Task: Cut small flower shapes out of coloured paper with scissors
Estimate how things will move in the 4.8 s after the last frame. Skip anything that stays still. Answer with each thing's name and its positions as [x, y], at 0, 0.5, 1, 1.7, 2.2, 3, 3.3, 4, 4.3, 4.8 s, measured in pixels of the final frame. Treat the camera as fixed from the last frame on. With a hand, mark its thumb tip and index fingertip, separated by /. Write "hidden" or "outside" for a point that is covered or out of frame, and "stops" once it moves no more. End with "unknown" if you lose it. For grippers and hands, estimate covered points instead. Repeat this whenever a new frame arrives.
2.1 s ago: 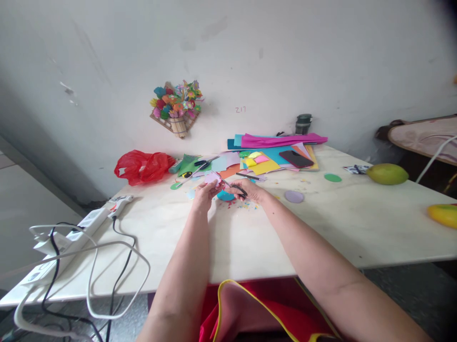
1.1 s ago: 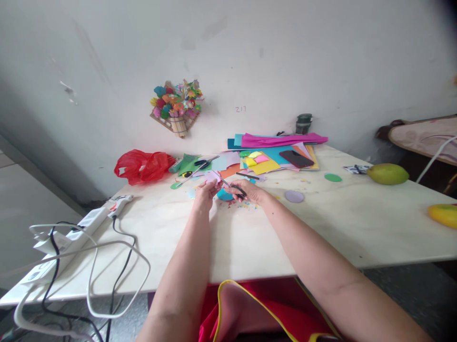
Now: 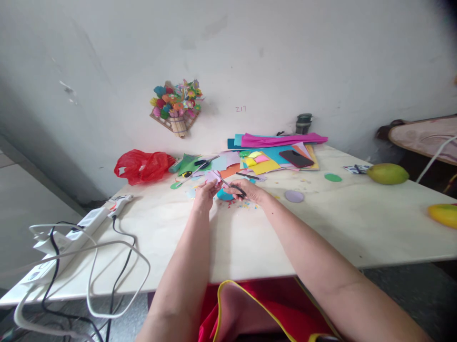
lilac paper flower: [213, 177] [213, 177] [214, 177] [216, 179] [220, 184] [221, 184] [221, 185] [215, 179] stops

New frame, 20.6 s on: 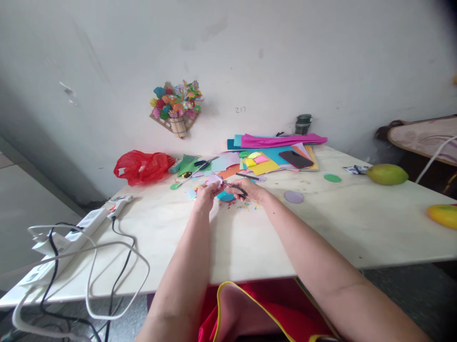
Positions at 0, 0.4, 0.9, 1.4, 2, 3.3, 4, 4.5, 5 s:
lilac paper flower: [214, 180] [212, 179] [213, 180] [216, 183] [219, 186] [223, 184] stops

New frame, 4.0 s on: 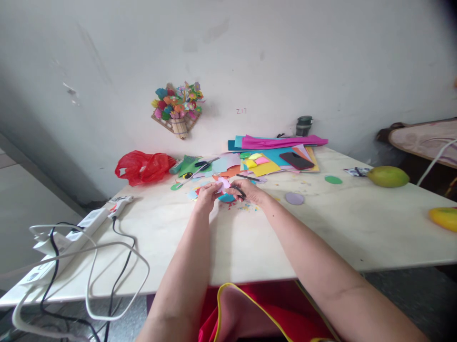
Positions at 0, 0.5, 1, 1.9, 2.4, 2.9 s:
black-handled scissors: [238, 191] [237, 191] [237, 190] [235, 196] [234, 198] [234, 200]
right hand: [223, 194]/[230, 193] [223, 192]/[230, 193] [224, 194]/[230, 192] [229, 202]/[235, 198] [237, 201]/[236, 197] [227, 184]/[226, 188]

